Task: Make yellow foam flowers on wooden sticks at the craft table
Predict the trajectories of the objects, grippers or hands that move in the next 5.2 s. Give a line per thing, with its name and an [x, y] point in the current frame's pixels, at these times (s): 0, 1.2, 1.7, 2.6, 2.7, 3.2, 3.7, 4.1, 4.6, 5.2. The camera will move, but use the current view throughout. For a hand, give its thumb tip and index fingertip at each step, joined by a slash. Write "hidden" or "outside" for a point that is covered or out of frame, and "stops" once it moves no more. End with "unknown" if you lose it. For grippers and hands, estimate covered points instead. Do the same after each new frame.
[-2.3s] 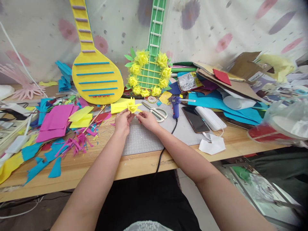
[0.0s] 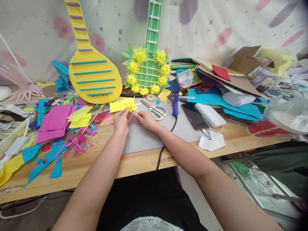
right hand: [134, 115]/[136, 121] [134, 115]/[134, 120] [134, 115]/[134, 120] [134, 115]/[134, 120] [134, 115]/[134, 120] [135, 115]/[136, 119] [138, 115]/[139, 119] [138, 116]/[139, 119] [139, 113]/[139, 116] [141, 110]/[141, 114]

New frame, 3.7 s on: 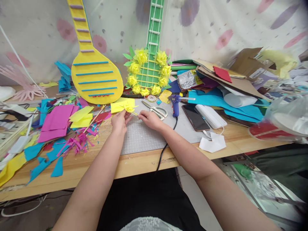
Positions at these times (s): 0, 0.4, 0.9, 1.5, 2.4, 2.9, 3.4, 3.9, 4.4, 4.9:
yellow foam flower: [128, 107] [127, 107] [127, 107] [131, 110] [132, 110] [129, 107] [131, 106] [134, 108] [139, 104] [135, 103]
thin wooden stick: [136, 115] [135, 116] [136, 114] [139, 111] [141, 111] [145, 105] [144, 104] [141, 101] [143, 96] [134, 95]
left hand: [127, 109]/[127, 108] [125, 108]/[125, 108] [125, 109]/[125, 108] [128, 111]/[129, 110] [131, 114]/[128, 109] [128, 110]/[127, 110] [131, 111]/[129, 112] [133, 111]/[132, 113] [139, 110]/[137, 108] [135, 109]/[135, 105]
right hand: [138, 116]/[139, 120] [139, 117]/[140, 120] [140, 113]/[140, 117] [142, 110]/[142, 115] [144, 109]/[144, 114] [148, 104]/[147, 110] [148, 108]/[147, 107] [141, 110]/[143, 102] [142, 107]/[144, 99] [137, 108]/[135, 100]

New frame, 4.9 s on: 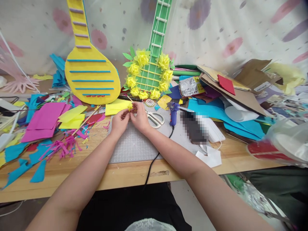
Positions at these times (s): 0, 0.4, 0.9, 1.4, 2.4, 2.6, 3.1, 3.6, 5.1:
yellow foam flower: [130, 107] [132, 108] [130, 109] [132, 107] [137, 114] [136, 114] [137, 112] [136, 112] [130, 105]
thin wooden stick: [130, 99] [132, 100] [128, 103] [130, 105] [142, 107] [142, 109] [140, 106] [140, 107] [130, 111]
left hand: [130, 114]/[131, 110] [130, 113]/[132, 113] [127, 110]/[128, 113] [130, 111]/[128, 112] [131, 114]/[129, 113] [130, 114]/[129, 113] [133, 111]/[130, 112] [133, 112]/[131, 112] [124, 110]/[124, 108]
right hand: [133, 113]/[131, 104] [135, 113]/[131, 105] [134, 115]/[128, 108] [132, 117]/[128, 110] [139, 109]/[144, 103] [139, 111]/[143, 103] [138, 112]/[141, 103] [138, 111]/[141, 104] [133, 113]/[133, 113]

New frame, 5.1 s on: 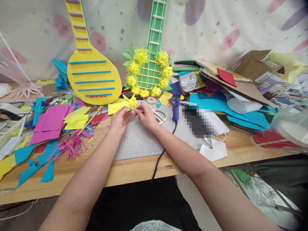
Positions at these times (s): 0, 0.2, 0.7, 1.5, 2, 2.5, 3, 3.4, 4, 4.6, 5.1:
yellow foam flower: [132, 103] [133, 103] [132, 103] [129, 103] [128, 104] [128, 104] [128, 104] [128, 105] [128, 104] [127, 105] [126, 107]
right hand: [135, 110]/[136, 111] [136, 110]/[137, 112] [134, 112]/[136, 114] [134, 108]/[138, 113] [132, 112]/[136, 115] [133, 113]/[136, 116] [133, 111]/[136, 118] stops

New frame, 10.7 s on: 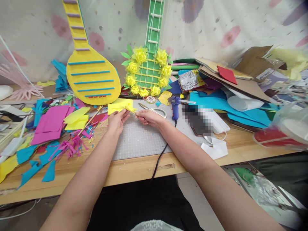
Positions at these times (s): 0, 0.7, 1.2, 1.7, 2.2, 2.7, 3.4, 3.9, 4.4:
yellow foam flower: [130, 108] [128, 107] [120, 105] [135, 104] [138, 104] [136, 105] stops
thin wooden stick: [135, 114] [132, 115] [139, 101] [138, 106] [134, 104] [132, 104] [132, 105] [132, 106] [132, 107]
left hand: [125, 110]/[121, 110] [124, 109]/[120, 110] [116, 107]/[115, 106] [128, 110]/[128, 110] [136, 111]/[129, 110] [131, 108]/[126, 109] [131, 108]/[127, 109] [131, 108]/[125, 105] [131, 109]/[127, 106]
right hand: [135, 113]/[137, 118] [131, 119]/[136, 119] [139, 110]/[142, 110] [139, 108]/[143, 110] [140, 109]/[143, 111] [139, 110]/[143, 112] [139, 110]/[143, 112] [139, 112]/[141, 113] [139, 112]/[141, 113]

